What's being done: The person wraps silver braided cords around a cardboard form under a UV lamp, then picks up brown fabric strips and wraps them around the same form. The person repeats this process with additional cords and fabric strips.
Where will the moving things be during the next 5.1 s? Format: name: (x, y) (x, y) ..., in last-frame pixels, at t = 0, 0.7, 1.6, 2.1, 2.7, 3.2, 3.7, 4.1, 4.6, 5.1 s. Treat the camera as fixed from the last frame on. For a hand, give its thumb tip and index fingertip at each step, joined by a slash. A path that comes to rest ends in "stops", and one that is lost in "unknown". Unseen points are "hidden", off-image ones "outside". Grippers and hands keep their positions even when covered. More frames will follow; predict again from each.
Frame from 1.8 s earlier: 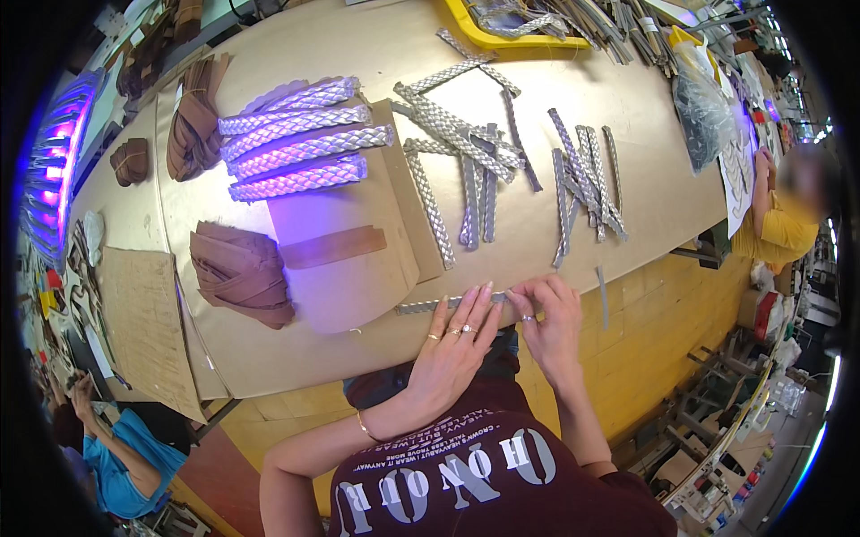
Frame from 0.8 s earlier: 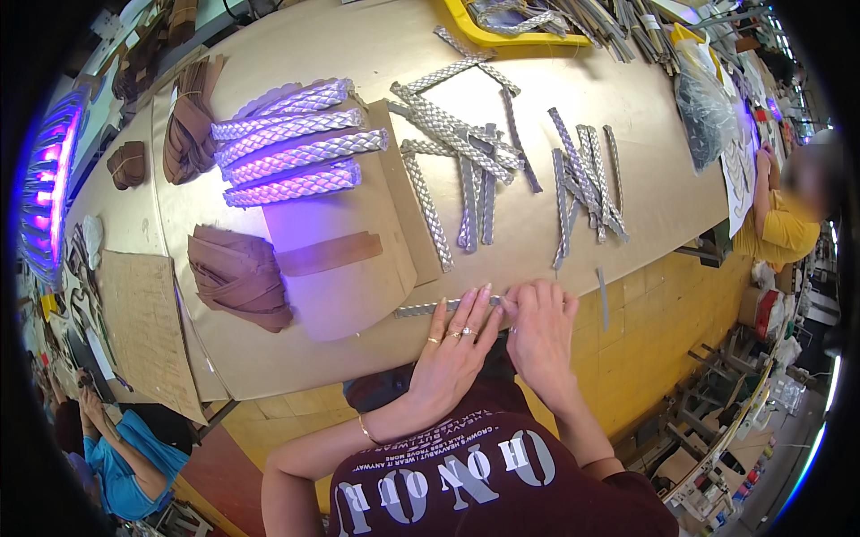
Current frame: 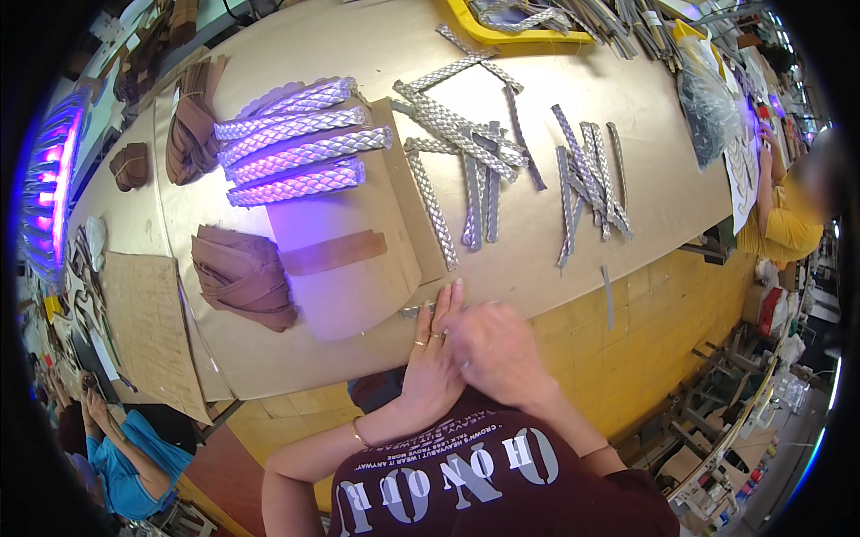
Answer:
silver braided cord: (450, 305) (459, 299) (462, 298) (463, 299) (463, 297) (468, 297) (467, 297) (469, 298) (467, 295) (462, 293)
right hand: (455, 337)/(446, 323) (491, 305)/(492, 293) (491, 311)/(497, 305) (510, 300)/(525, 295) (506, 294)/(519, 285) (517, 296)/(532, 279) (517, 290)/(535, 290) (518, 290)/(537, 290) (522, 320)/(511, 283) (511, 321)/(517, 277)

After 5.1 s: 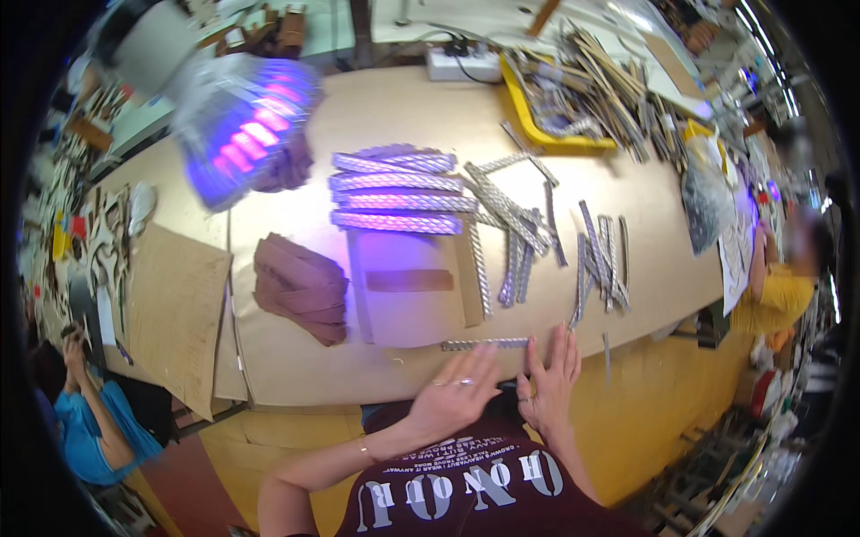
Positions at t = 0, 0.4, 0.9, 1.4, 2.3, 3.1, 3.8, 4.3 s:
silver braided cord: (486, 344) (501, 363) (404, 272) (463, 262) (454, 292) (421, 290) stops
left hand: (490, 388)/(491, 357) (510, 383)/(526, 359) (397, 289)/(350, 240) (380, 251)/(385, 222) (395, 300)/(387, 280) (384, 298)/(372, 263) (381, 299)/(369, 261) (376, 301)/(367, 264)
right hand: (522, 376)/(532, 338) (587, 349)/(607, 321) (429, 313)/(430, 256) (431, 281)/(436, 255) (452, 303)/(456, 297) (414, 292)/(420, 265) (411, 287)/(422, 255) (408, 287)/(420, 253)

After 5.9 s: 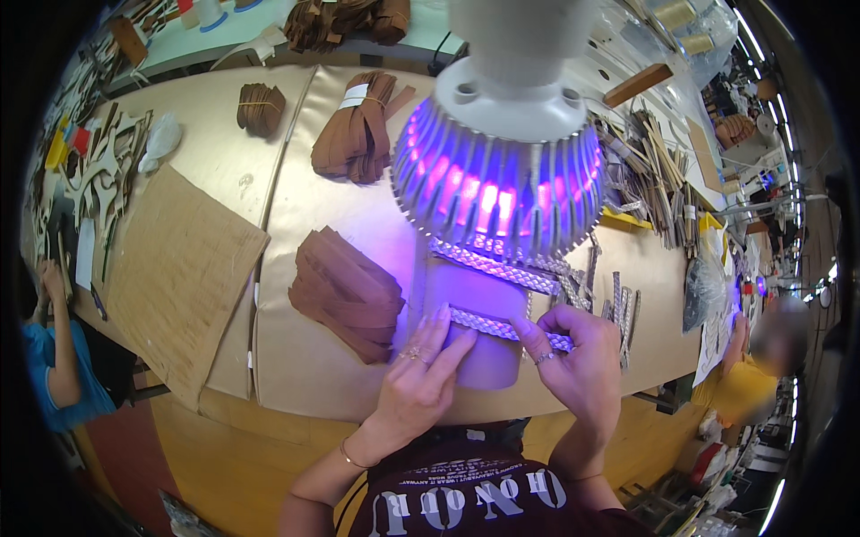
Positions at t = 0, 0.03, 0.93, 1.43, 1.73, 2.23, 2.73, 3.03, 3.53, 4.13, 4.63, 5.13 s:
silver braided cord: (505, 330) (506, 330) (480, 319) (480, 318) (477, 318) (469, 324) (462, 330) (458, 328) (478, 320) hidden hidden hidden
left hand: (446, 357)/(469, 329) (445, 359)/(468, 330) (449, 359)/(466, 330) (485, 379)/(486, 330) (484, 380)/(481, 329) (475, 384)/(476, 333) (471, 392)/(471, 342) (479, 392)/(475, 336) (493, 376)/(491, 331) unknown
right hand: (518, 321)/(540, 330) (520, 323)/(541, 332) (501, 317)/(523, 330) (525, 318)/(520, 328) (519, 320)/(514, 329) (508, 324)/(505, 329) (505, 325)/(503, 332) (494, 325)/(503, 330) (523, 321)/(514, 327) (530, 293)/(546, 281) (366, 322)/(376, 287) (367, 322)/(371, 299)

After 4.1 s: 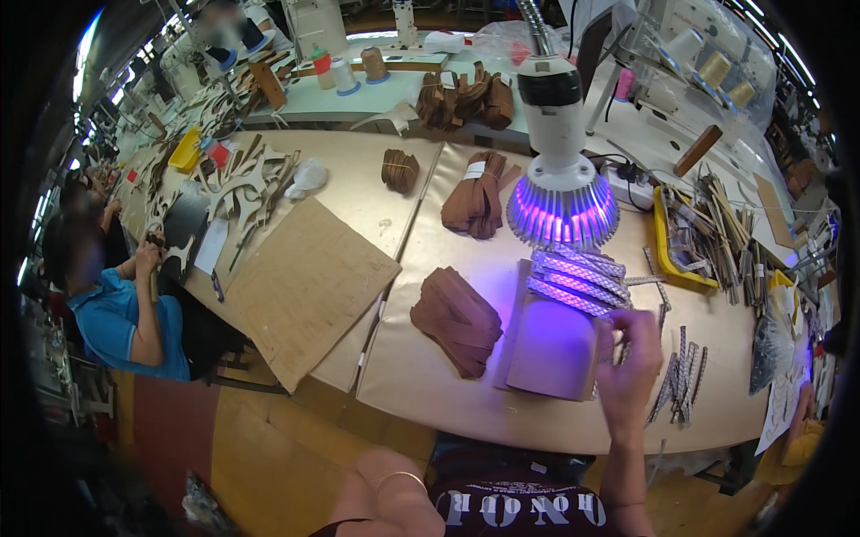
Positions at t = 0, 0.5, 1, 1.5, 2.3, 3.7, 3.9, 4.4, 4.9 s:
brown fabric strip: hidden hidden hidden hidden hidden (576, 418) (570, 358) (564, 333) (565, 334)
small bunch of brown fabric strips: hidden hidden hidden (451, 364) (599, 415) (579, 421) (579, 421) (579, 421) (567, 420)
left hand: outside outside outside (427, 348)/(437, 337) (547, 439)/(557, 429) (535, 442)/(545, 437) (552, 358)/(554, 350) (531, 326)/(524, 311) (509, 427)/(521, 420)
right hand: (596, 326)/(609, 318) (465, 350)/(478, 323) (466, 352)/(473, 333) (455, 401)/(448, 389) (606, 431)/(627, 410) (571, 454)/(590, 409) (582, 379)/(585, 363) (594, 340)/(611, 328) (565, 430)/(575, 419)

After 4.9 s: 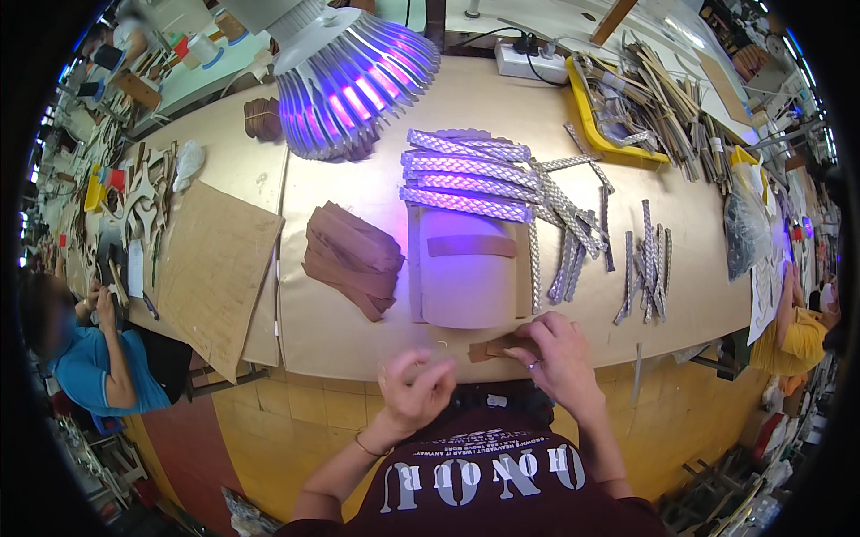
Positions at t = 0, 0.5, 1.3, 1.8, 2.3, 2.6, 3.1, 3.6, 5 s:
brown fabric strip: hidden (497, 352) (471, 298) (464, 277) (464, 272) (464, 272) (464, 272) (464, 272) (471, 276)
brown fabric strip: hidden hidden hidden hidden hidden (495, 347) (493, 359) (459, 318) (477, 304)
left hand: (446, 364)/(452, 356) (475, 370)/(480, 357) (426, 298)/(423, 288) (406, 273)/(406, 265) (448, 361)/(446, 353) (473, 361)/(472, 350) (473, 366)/(480, 359) (403, 315)/(394, 300) (424, 271)/(428, 276)
right hand: (515, 353)/(523, 338) (515, 363)/(522, 352) (516, 295)/(524, 271) (517, 278)/(525, 270) (512, 351)/(519, 333) (516, 351)/(520, 337) (502, 367)/(512, 355) (506, 316)/(513, 321) (519, 271)/(517, 283)

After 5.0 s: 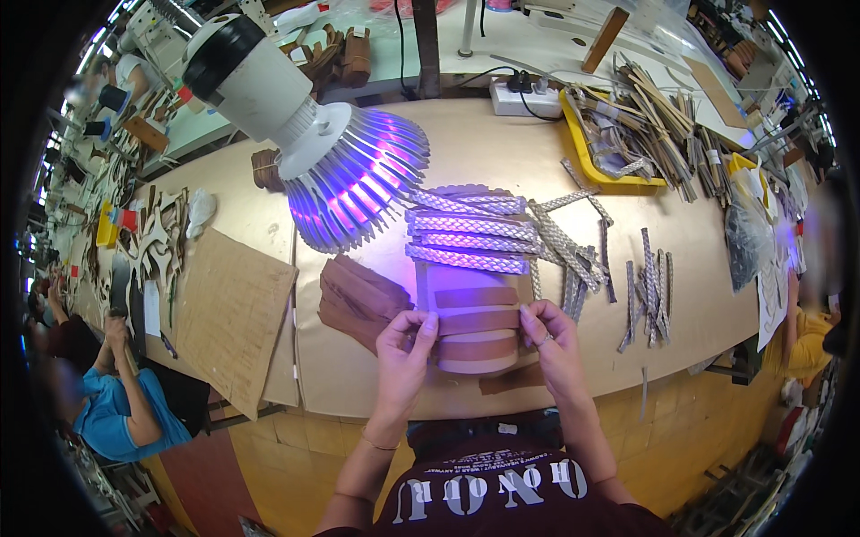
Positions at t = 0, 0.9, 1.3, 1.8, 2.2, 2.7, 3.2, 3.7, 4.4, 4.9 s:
silver braided cord: (630, 299) (630, 299) (630, 299) (614, 306) (609, 264) (473, 280) (520, 273) (509, 288) (474, 309) (468, 305)
left hand: (433, 317)/(437, 320) outside (642, 527)/(639, 530) (445, 514)/(479, 512) (480, 358)/(491, 330) (425, 264)/(417, 254) (466, 265)/(475, 244) (466, 311)/(475, 298) (457, 312)/(448, 295) (457, 313)/(450, 298)
right hand: (522, 312)/(521, 323) (646, 319)/(648, 323) (650, 312)/(650, 318) (613, 333)/(623, 341) (619, 315)/(610, 319) (521, 307)/(518, 313) (532, 262)/(533, 253) (571, 264)/(641, 217) (489, 310)/(490, 289) (486, 306)/(494, 284)

